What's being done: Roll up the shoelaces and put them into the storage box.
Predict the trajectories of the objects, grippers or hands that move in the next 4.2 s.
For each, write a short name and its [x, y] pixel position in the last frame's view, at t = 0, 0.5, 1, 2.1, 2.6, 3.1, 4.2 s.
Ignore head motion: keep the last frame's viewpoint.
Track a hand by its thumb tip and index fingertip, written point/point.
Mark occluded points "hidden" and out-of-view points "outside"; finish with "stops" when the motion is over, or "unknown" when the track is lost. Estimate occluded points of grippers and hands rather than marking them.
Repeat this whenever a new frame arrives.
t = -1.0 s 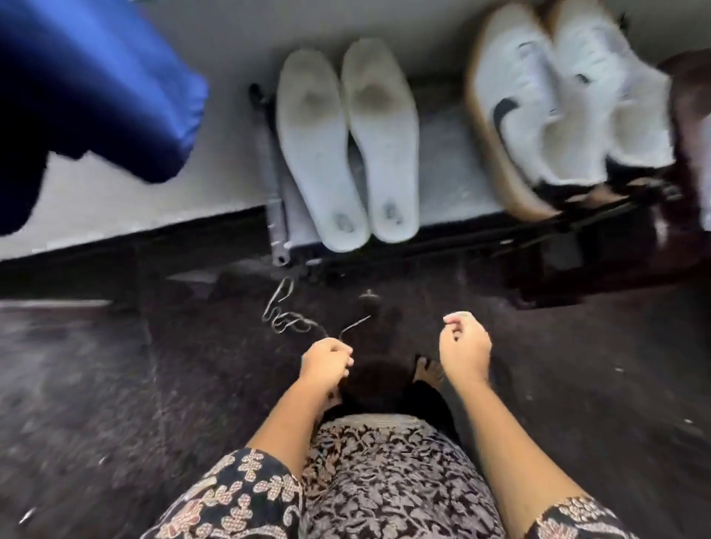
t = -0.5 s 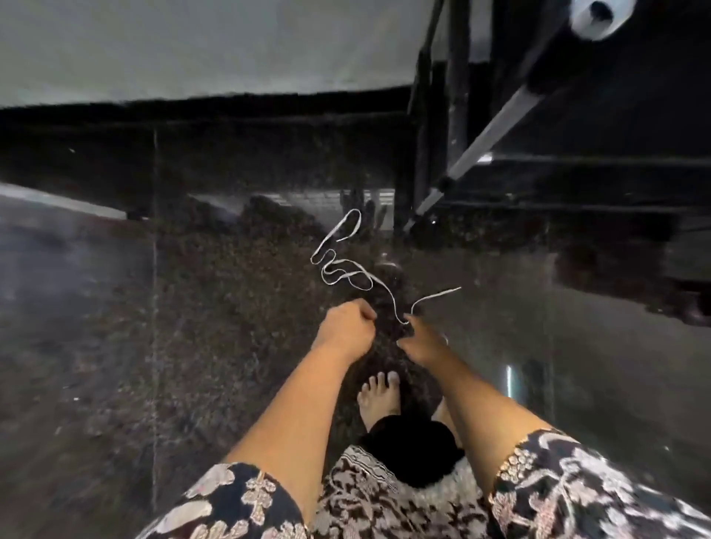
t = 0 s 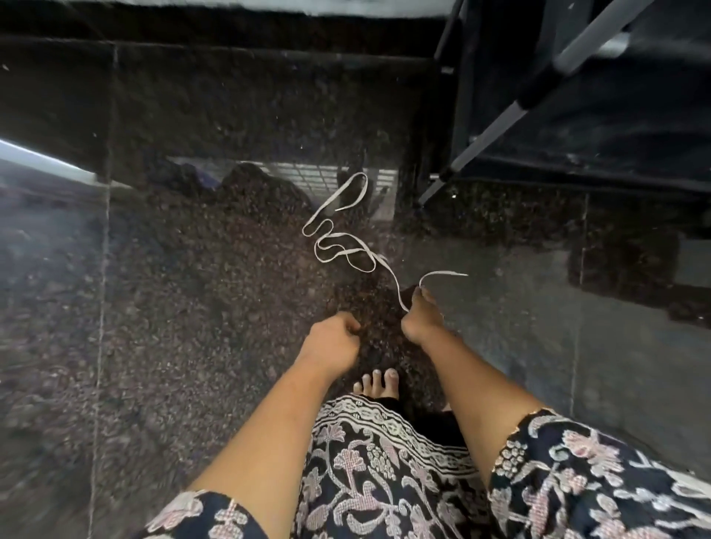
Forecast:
left hand: [347, 336]/[358, 328] [680, 277]/[662, 168] unknown

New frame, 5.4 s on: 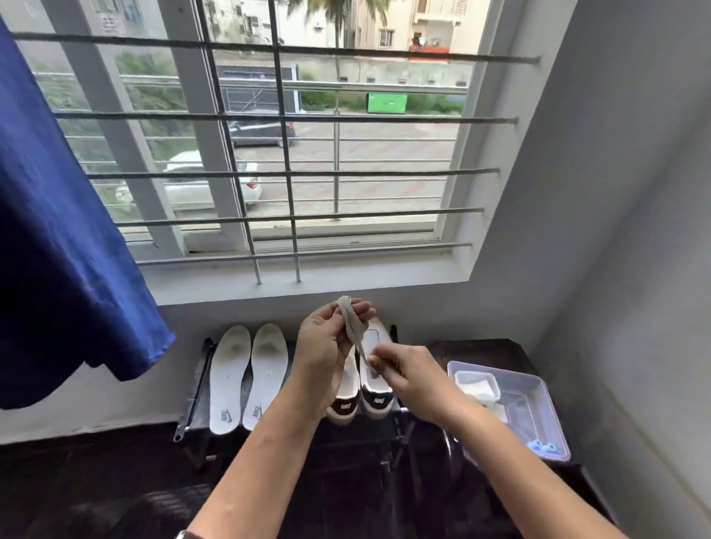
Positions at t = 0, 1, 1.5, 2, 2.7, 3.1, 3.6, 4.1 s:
white shoelace: [352, 322] [362, 322] [370, 334] [387, 325] [455, 336] [494, 403] [489, 436] [486, 434]
left hand: [346, 310]/[368, 307] [355, 312]/[375, 307] [373, 337]/[387, 326] [394, 332]/[397, 318] [454, 341]/[456, 342] [470, 377]/[475, 371] [469, 407]/[474, 405] [473, 415]/[476, 413]
right hand: [369, 358]/[380, 378] [372, 352]/[365, 359] [376, 347]/[381, 344] [398, 330]/[394, 339] [454, 343]/[445, 342] [497, 408]/[491, 412] [497, 434]/[492, 431] [493, 434]/[488, 426]

